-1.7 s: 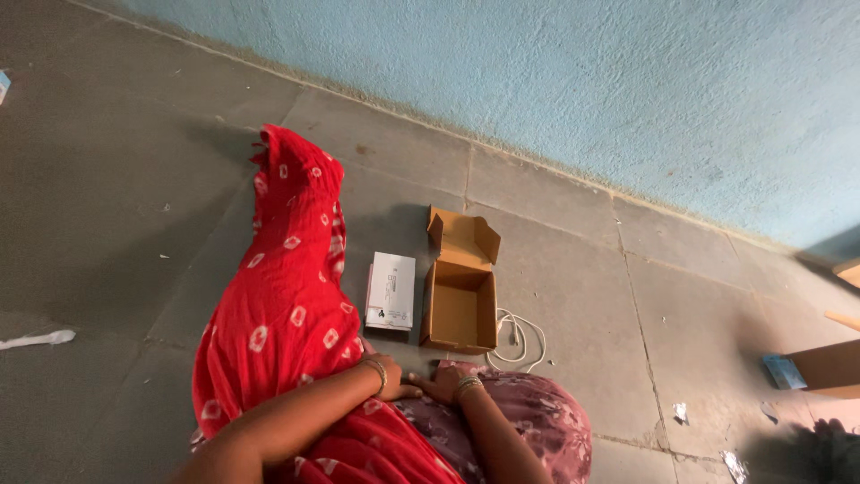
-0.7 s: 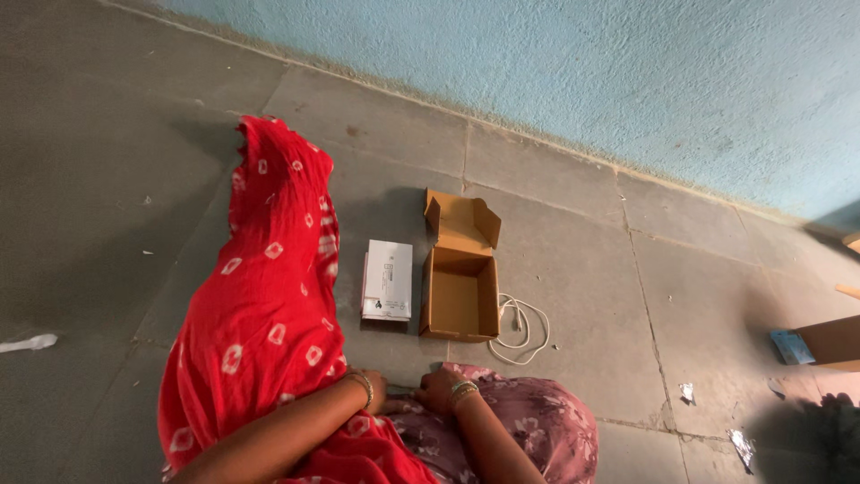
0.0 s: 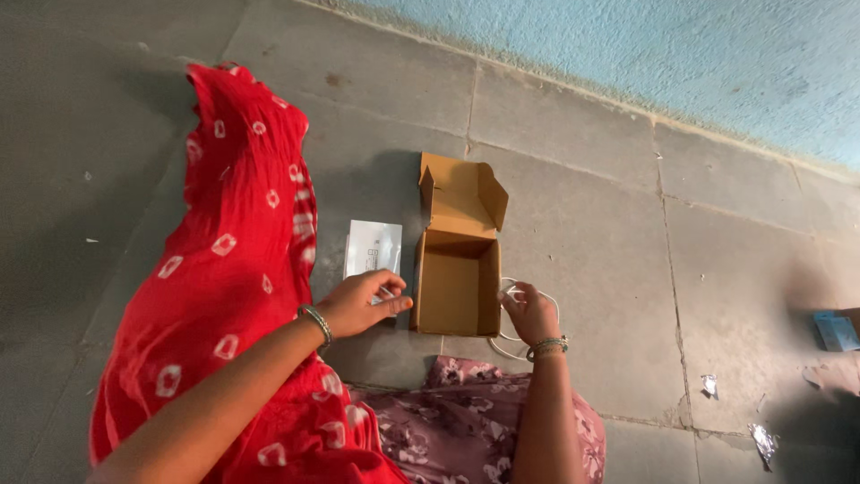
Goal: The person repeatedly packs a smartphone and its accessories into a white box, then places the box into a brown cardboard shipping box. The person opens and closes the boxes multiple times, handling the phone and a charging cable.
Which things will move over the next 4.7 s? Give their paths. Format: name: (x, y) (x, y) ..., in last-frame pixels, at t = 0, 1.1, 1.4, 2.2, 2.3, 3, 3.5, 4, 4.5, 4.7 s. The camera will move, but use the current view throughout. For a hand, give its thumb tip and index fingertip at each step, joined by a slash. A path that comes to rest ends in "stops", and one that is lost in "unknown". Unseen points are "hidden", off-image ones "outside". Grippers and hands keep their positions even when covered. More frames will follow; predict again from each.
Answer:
flat white box: (372, 255) (366, 273) (367, 270) (370, 273) (368, 279) (369, 241) (399, 263) (398, 253) (302, 201) (352, 246)
smartphone: hidden hidden hidden hidden hidden hidden hidden (404, 310) (460, 250) (482, 247)
brown cardboard shipping box: (458, 259) (439, 267) (442, 262) (439, 263) (439, 263) (434, 243) stops
left hand: (406, 306)/(398, 290) (365, 281)/(342, 261) (367, 277)/(339, 254) (362, 274)/(341, 252) (358, 275)/(343, 260) (349, 256)/(353, 238) (384, 288)/(388, 267) (377, 287)/(383, 261) (301, 211)/(290, 203) (346, 244)/(332, 225)
right hand: (499, 294)/(516, 283) (469, 301)/(481, 282) (471, 297)/(476, 287) (469, 299)/(479, 296) (469, 299)/(479, 298) (447, 307)/(460, 278) (406, 329)/(397, 310) (410, 317)/(401, 297) (467, 286)/(461, 280) (485, 280)/(480, 278)

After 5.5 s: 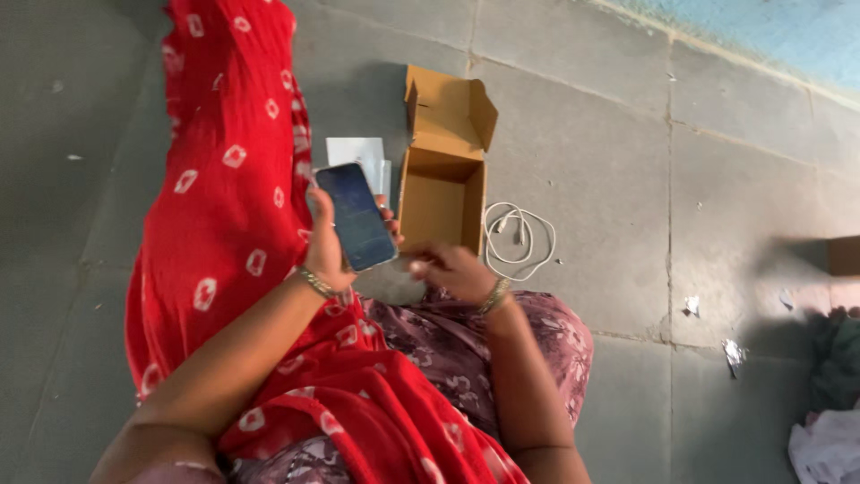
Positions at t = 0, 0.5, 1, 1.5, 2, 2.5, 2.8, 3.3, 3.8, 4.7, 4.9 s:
white charging cable: (519, 241) (513, 244) (519, 241) (483, 256) (470, 255) (456, 251) (455, 251) (456, 250) (456, 251) (462, 250) (464, 250)
left hand: (308, 189)/(380, 200) (315, 194)/(365, 196) (315, 193)/(374, 201) (289, 184)/(362, 196) (308, 191)/(378, 199) (287, 185)/(375, 185) (293, 188)/(371, 189) (309, 189)/(381, 194) (292, 186)/(379, 184) stops
right hand: (420, 261)/(415, 248) (517, 242)/(531, 241) (606, 215)/(606, 206) (377, 277)/(379, 271) (372, 281)/(375, 274) (376, 272)/(379, 268) (378, 271)/(383, 268) stops

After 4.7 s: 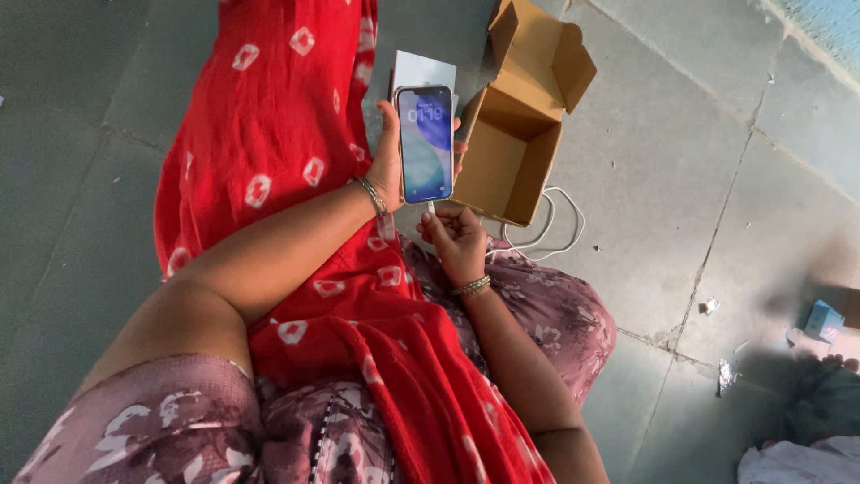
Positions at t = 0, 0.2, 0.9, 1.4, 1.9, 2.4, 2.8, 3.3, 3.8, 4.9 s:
flat white box: (425, 71) (425, 71) (425, 71) (425, 71) (425, 71) (425, 71) (425, 71) (425, 71) (425, 71) (406, 90)
smartphone: (426, 145) (426, 145) (426, 147) (430, 147) (431, 147) (403, 137) (411, 140) (410, 141) (454, 181) (468, 177)
left hand: (374, 101)/(456, 122) (374, 101)/(457, 123) (378, 104)/(454, 122) (381, 108)/(460, 127) (385, 105)/(464, 128) (349, 100)/(419, 96) (365, 99)/(430, 103) (364, 101)/(427, 105) (435, 164)/(469, 176) (386, 126)/(415, 108)
right hand: (428, 218)/(434, 216) (428, 218)/(434, 216) (427, 219)/(433, 218) (428, 219)/(435, 218) (428, 219)/(434, 218) (651, 214)/(676, 211) (646, 226)/(665, 228) (561, 220)/(573, 226) (422, 228)/(477, 181) (440, 216)/(480, 180)

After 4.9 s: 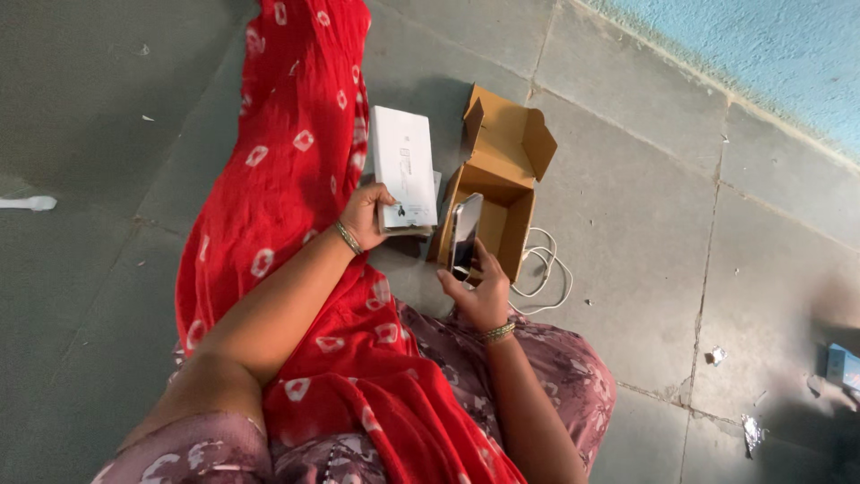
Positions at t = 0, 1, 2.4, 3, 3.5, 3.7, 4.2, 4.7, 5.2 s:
flat white box: (404, 168) (405, 180) (435, 217) (416, 201) (413, 209) (409, 210) (416, 215) (424, 221) (423, 222)
smartphone: (465, 235) (425, 262) hidden hidden hidden hidden hidden hidden hidden
left hand: (390, 198)/(415, 181) (375, 169)/(424, 174) (398, 195)/(451, 204) (373, 181)/(435, 189) (383, 189)/(437, 195) (378, 186)/(433, 197) (374, 185)/(433, 197) (382, 197)/(443, 214) (382, 200)/(446, 216)
right hand: (442, 272)/(476, 237) (414, 290)/(443, 257) (430, 278)/(474, 242) (419, 283)/(431, 266) (428, 272)/(448, 257) (441, 267)/(450, 261) (433, 270)/(437, 249) (442, 273)/(445, 257) (444, 270)/(456, 264)

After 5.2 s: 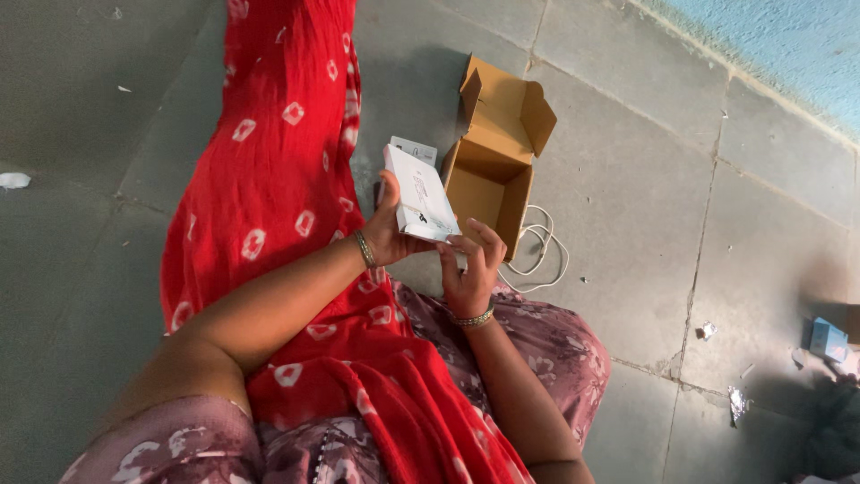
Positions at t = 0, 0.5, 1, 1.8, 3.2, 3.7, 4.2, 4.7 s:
flat white box: (421, 195) (411, 189) (413, 188) (416, 188) (487, 195) (483, 197) (476, 204) (475, 205)
left hand: (376, 174)/(443, 190) (365, 173)/(436, 186) (371, 180)/(438, 189) (377, 179)/(440, 192) (426, 192)/(442, 191) (434, 232)/(436, 201) (433, 235)/(434, 204) (425, 235)/(425, 200)
right hand: (442, 246)/(454, 240) (440, 245)/(447, 240) (444, 243)/(451, 238) (444, 241)/(453, 237) (497, 231)/(502, 205) (489, 223)/(501, 199) (489, 224)/(494, 211) (476, 218)/(497, 200)

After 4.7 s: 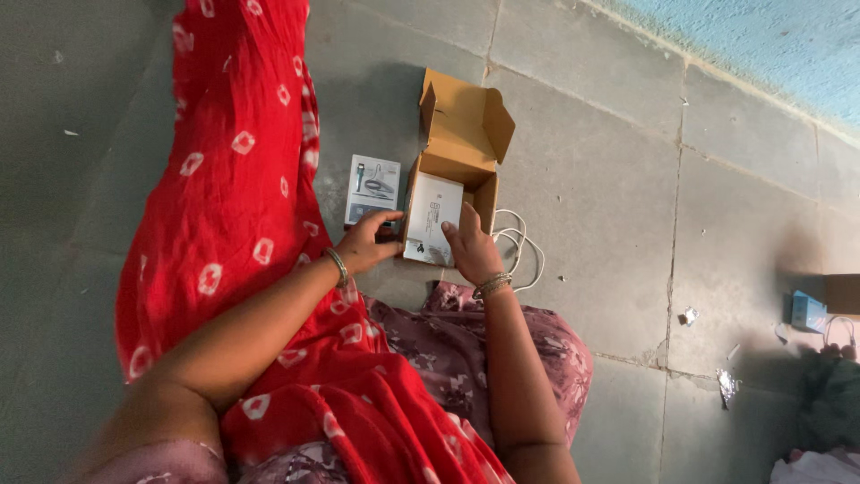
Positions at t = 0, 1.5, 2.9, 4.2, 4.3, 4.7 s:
small box with cable picture: (372, 191) (385, 154) (442, 209) (431, 207) stops
left hand: (400, 249)/(398, 215) (406, 198)/(350, 135) (415, 217)/(403, 182) (410, 140)/(422, 120) (410, 140)/(422, 129) (414, 142)/(414, 135)
right hand: (449, 229)/(469, 209) (440, 237)/(461, 213) (463, 225)/(470, 209) (521, 199)/(525, 190) (522, 199)/(525, 191) (506, 212)/(524, 186)

